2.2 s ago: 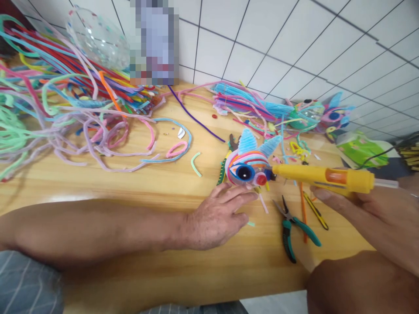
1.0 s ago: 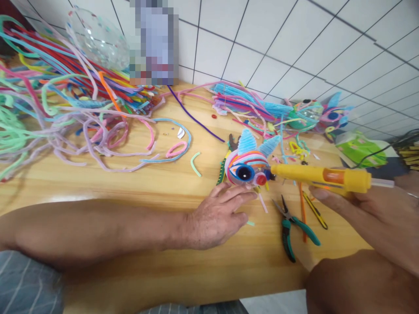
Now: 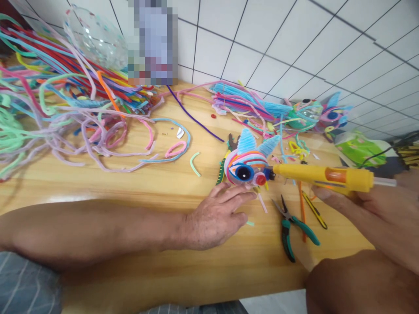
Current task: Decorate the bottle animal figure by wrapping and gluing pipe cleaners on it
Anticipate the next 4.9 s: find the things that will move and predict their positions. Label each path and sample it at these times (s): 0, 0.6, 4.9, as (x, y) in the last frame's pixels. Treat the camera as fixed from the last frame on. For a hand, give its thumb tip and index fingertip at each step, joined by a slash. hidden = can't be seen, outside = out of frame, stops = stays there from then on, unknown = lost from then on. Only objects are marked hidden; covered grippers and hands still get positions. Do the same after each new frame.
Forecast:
right hand: (318, 191)/(350, 225) (320, 190)/(350, 220) (320, 207)/(337, 228)

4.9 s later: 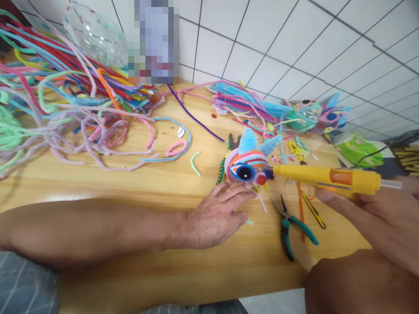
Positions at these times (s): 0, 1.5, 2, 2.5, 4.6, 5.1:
right hand: (319, 207)/(336, 227) (320, 195)/(358, 229) (316, 190)/(352, 223) (321, 189)/(353, 220) (319, 191)/(355, 222) unknown

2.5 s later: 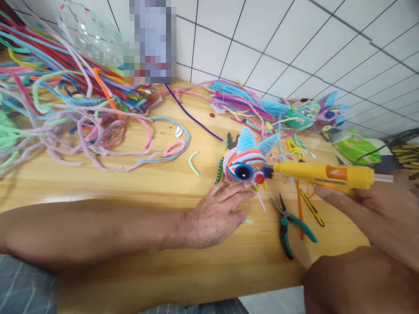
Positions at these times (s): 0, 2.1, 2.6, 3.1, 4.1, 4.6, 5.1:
yellow hot glue gun: (330, 175) (326, 176) (325, 175) (324, 175) (344, 201) (344, 204) (344, 204)
short light green pipe cleaner piece: (249, 222) (249, 222) (249, 222) (249, 222) (265, 226) (275, 202) (270, 187)
left hand: (242, 217)/(238, 218) (243, 216)/(238, 218) (243, 216)/(238, 218) (241, 216)/(237, 219) (257, 226)/(255, 232) (264, 202)/(256, 205) (264, 189)/(250, 189)

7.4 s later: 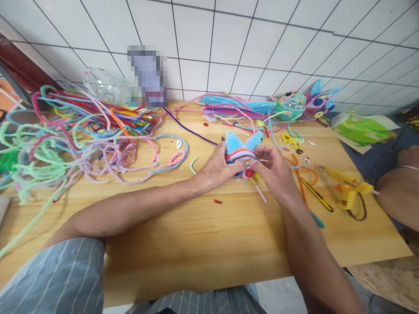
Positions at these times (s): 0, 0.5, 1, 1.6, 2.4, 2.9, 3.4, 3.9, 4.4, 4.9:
short red pipe cleaner piece: (218, 201) (218, 201) (218, 201) (218, 201) (218, 201) (218, 201) (218, 201) (216, 200) (232, 210) (247, 208)
left hand: (248, 163)/(237, 152) (248, 162)/(239, 151) (246, 163)/(237, 152) (245, 163)/(238, 152) (244, 162)/(238, 151) (243, 164)/(238, 152) (221, 121)/(219, 127) (219, 200)/(207, 212) (230, 215)/(231, 217) (241, 212)/(237, 216)
right hand: (249, 160)/(255, 152) (249, 161)/(253, 152) (251, 161)/(254, 154) (250, 162)/(253, 155) (250, 162)/(253, 154) (250, 163)/(254, 154) (303, 174)/(297, 175) (220, 201)/(219, 205) (237, 212)/(235, 213) (250, 212)/(249, 208)

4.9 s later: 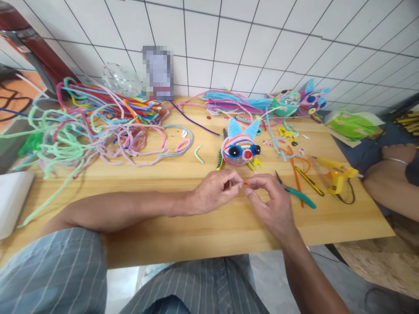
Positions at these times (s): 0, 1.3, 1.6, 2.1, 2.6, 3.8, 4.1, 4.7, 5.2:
short red pipe cleaner piece: (246, 183) (242, 188) (242, 185) (241, 187) (242, 190) (240, 184) (241, 186) (256, 142) (249, 147)
left hand: (241, 186)/(238, 190) (242, 192)/(238, 194) (240, 188)/(235, 190) (242, 187)/(237, 191) (240, 191)/(236, 196) (243, 188)/(236, 191) (240, 190)/(234, 195) (231, 166)/(227, 172) (231, 166)/(228, 172)
right hand: (249, 187)/(248, 184) (244, 186)/(245, 196) (247, 186)/(245, 186) (244, 186)/(241, 189) (242, 189)/(245, 196) (246, 184)/(244, 186) (246, 186)/(243, 189) (256, 143)/(255, 146) (252, 147)/(250, 150)

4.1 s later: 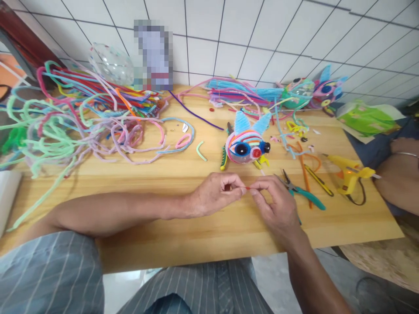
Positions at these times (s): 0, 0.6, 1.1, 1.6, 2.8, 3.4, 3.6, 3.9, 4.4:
short red pipe cleaner piece: (248, 188) (266, 139) (258, 144) (262, 143) hidden hidden hidden hidden hidden
left hand: (247, 193)/(240, 198) (237, 166)/(232, 172) (237, 166)/(233, 173) (237, 166)/(233, 172) (250, 146)/(243, 132) (252, 148)/(244, 133) (252, 149)/(244, 133) (253, 147)/(244, 132) (252, 145)/(244, 132)
right hand: (253, 188)/(250, 190) (266, 140)/(264, 143) (261, 144)/(258, 148) (266, 147)/(260, 145) (263, 153)/(254, 148) (263, 153)/(255, 149) (263, 154)/(254, 149) (263, 154)/(254, 150) (263, 154)/(255, 147)

